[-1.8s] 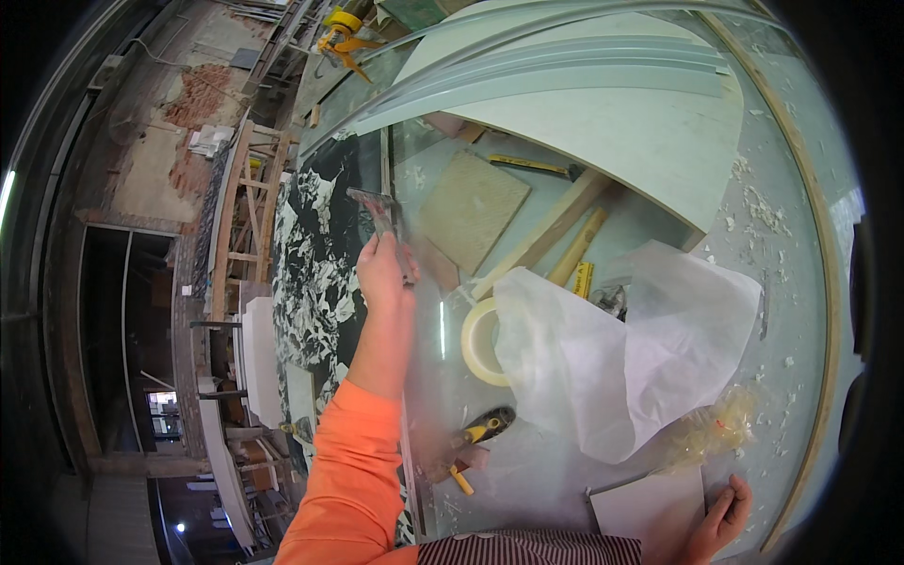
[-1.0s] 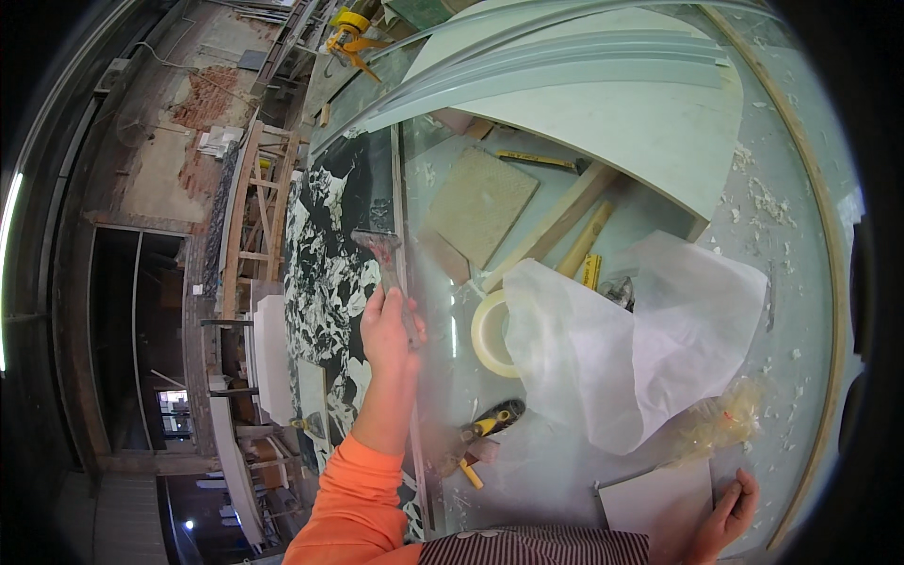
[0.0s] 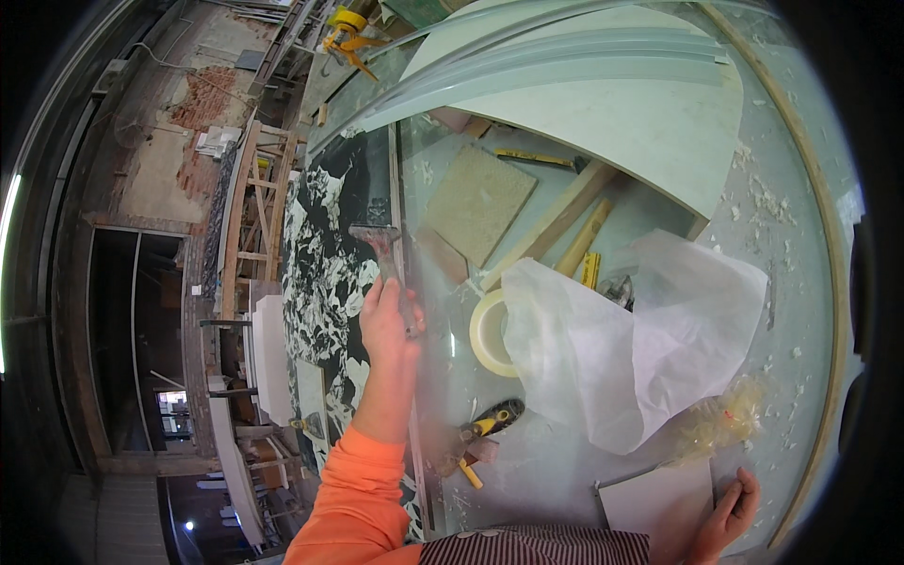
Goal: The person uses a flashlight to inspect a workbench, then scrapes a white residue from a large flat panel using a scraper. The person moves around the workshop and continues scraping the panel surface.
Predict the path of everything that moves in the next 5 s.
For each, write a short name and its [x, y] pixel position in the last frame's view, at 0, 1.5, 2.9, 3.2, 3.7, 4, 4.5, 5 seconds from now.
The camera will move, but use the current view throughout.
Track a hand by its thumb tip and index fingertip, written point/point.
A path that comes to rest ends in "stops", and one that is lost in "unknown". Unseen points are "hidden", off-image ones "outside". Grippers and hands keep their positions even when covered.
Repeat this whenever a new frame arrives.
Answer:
metal T-shaped scraper: [387, 264] [386, 247] [387, 247] [385, 244] [385, 220] [385, 220] [386, 243] [386, 235]
left hand: [392, 285]/[394, 277] [391, 259]/[391, 254] [395, 258]/[392, 253] [390, 257]/[389, 252] [389, 228]/[393, 229] [387, 227]/[392, 227] [389, 254]/[385, 248] [389, 246]/[388, 241]

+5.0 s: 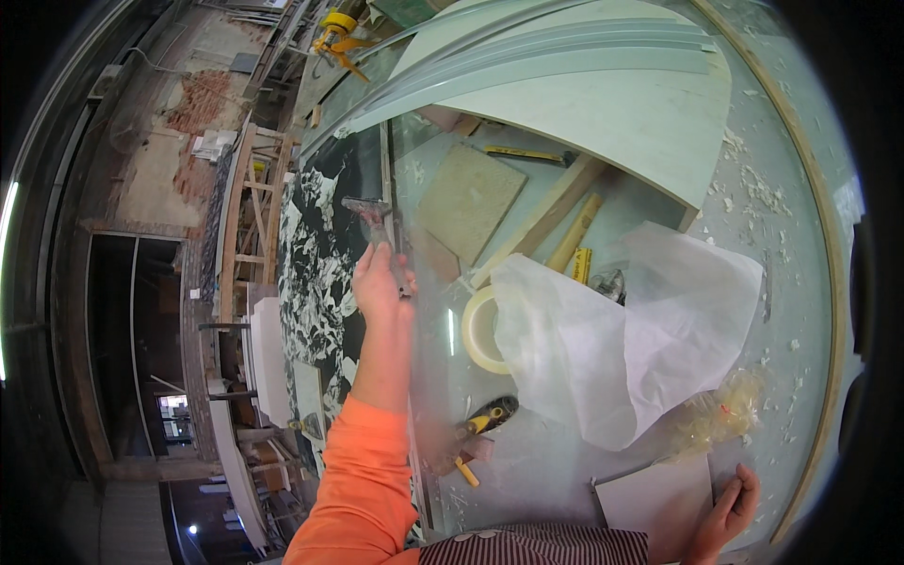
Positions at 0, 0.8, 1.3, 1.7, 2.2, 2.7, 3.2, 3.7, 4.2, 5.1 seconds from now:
metal T-shaped scraper: [379, 234] [380, 235] [379, 225] [377, 214] [378, 198] [379, 297] [386, 355] [386, 322] [384, 330] [381, 241]
left hand: [382, 246]/[380, 241] [384, 247]/[381, 240] [383, 236]/[380, 232] [382, 221]/[382, 218] [384, 205]/[383, 203] [384, 318]/[382, 301] [390, 378]/[387, 357] [397, 342]/[387, 325] [393, 353]/[387, 335] [387, 254]/[388, 247]

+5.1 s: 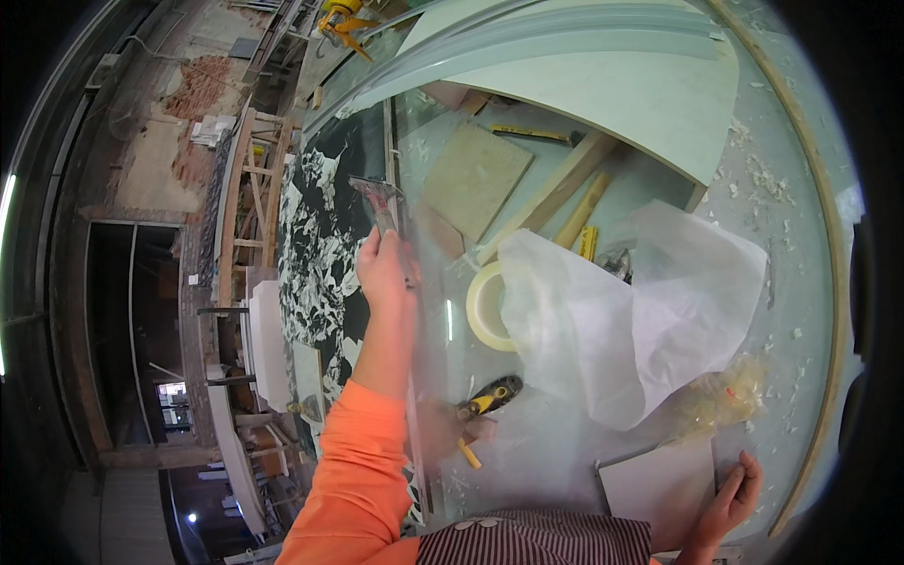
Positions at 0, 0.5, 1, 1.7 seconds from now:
metal T-shaped scraper: [384, 219] [385, 164] [386, 148] [384, 139]
left hand: [390, 232]/[390, 225] [389, 171]/[386, 170] [391, 154]/[393, 153] [392, 146]/[395, 149]

